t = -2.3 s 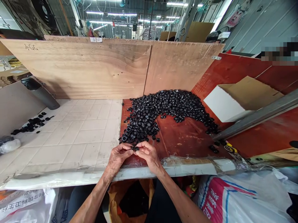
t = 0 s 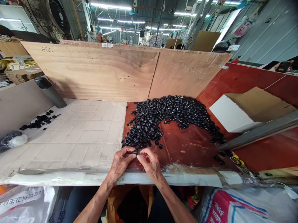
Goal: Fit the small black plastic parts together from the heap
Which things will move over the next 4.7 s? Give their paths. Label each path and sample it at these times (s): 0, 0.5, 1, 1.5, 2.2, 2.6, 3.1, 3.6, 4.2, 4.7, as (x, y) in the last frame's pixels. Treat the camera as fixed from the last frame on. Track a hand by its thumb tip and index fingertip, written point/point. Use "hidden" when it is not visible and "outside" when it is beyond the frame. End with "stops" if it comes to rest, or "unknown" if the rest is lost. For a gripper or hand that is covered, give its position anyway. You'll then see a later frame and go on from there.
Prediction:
small black plastic part: (136, 152) (133, 172) hidden hidden hidden hidden hidden hidden hidden hidden
small black plastic part: hidden hidden hidden (125, 150) (131, 154) (131, 153) (131, 154) (130, 154) (132, 170) hidden
left hand: (136, 155)/(135, 151) (132, 176)/(133, 173) (124, 150)/(124, 145) (127, 153)/(126, 148) (132, 157)/(131, 153) (131, 157)/(130, 153) (130, 156)/(130, 153) (131, 156)/(130, 153) (127, 175)/(133, 169) (131, 154)/(132, 150)
right hand: (139, 156)/(139, 156) (134, 171)/(137, 175) (135, 152)/(135, 151) (137, 153)/(135, 149) (134, 154)/(133, 149) (135, 152)/(137, 161) (133, 155)/(134, 158) (133, 157)/(132, 157) (131, 166)/(136, 176) (141, 149)/(141, 147)

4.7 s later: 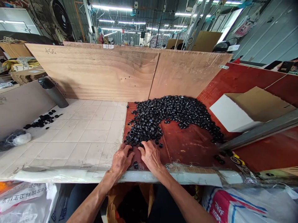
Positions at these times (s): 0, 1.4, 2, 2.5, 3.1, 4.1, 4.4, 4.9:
left hand: (131, 152)/(132, 149) (133, 160)/(131, 156) stops
right hand: (142, 147)/(141, 146) (136, 158)/(136, 153) (136, 157)/(136, 153) (135, 157)/(135, 154) (137, 153)/(135, 158) (136, 157)/(134, 158) (136, 157)/(135, 161) (136, 158)/(134, 158)

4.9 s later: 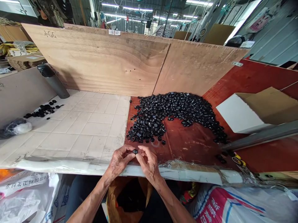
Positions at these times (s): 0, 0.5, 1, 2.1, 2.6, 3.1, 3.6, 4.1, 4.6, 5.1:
left hand: (135, 154)/(135, 152) (137, 159)/(137, 155) (135, 177)/(136, 174) (135, 149)/(136, 146) (139, 149)/(136, 145) stops
right hand: (139, 154)/(137, 153) (139, 156)/(139, 159) (140, 163)/(143, 169) (142, 148)/(144, 148) (141, 148)/(139, 144) (140, 145)/(141, 150) (140, 145)/(137, 146) (140, 147)/(138, 143) (140, 146)/(140, 151) (141, 146)/(139, 147)

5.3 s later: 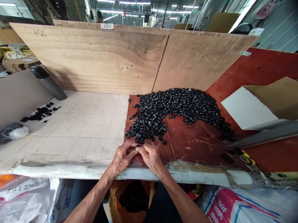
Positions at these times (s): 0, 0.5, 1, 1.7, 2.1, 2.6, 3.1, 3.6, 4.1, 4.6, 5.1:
right hand: (138, 146)/(145, 156) (140, 149)/(139, 147) (138, 147)/(139, 149) (140, 146)/(139, 151) (140, 148)/(136, 146) (138, 149)/(137, 146) (141, 149)/(137, 145) (141, 144)/(141, 151) stops

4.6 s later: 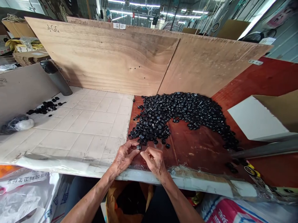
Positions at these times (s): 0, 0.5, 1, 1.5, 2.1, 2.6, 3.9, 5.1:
left hand: (140, 150)/(139, 146) (140, 153)/(143, 150) (141, 148)/(138, 146) (140, 145)/(140, 141) (140, 143)/(140, 137) (143, 144)/(141, 140) (141, 147)/(139, 145) (142, 145)/(143, 142)
right hand: (142, 151)/(143, 156) (143, 149)/(143, 155) (154, 146)/(155, 145) (150, 145)/(150, 143) (144, 141)/(141, 138) (147, 142)/(144, 140) (145, 146)/(144, 148) (156, 139)/(158, 139)

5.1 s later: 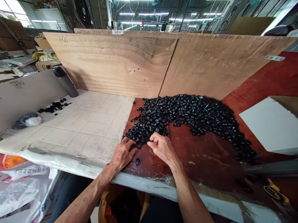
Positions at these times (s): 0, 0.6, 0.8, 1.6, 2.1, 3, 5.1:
small black plastic part: hidden hidden (130, 150) (133, 142) (136, 141) (136, 141) (128, 144)
left hand: (135, 148)/(137, 145) (135, 154)/(135, 155) (133, 152)/(133, 150) (133, 144)/(132, 139) (136, 145)/(134, 140) (136, 145)/(134, 142) (133, 148)/(133, 143)
right hand: (150, 142)/(152, 142) (150, 147)/(149, 144) (143, 144)/(146, 142) (139, 145)/(138, 141) (137, 143)/(138, 142) (139, 143)/(138, 140) (157, 204)/(168, 214)

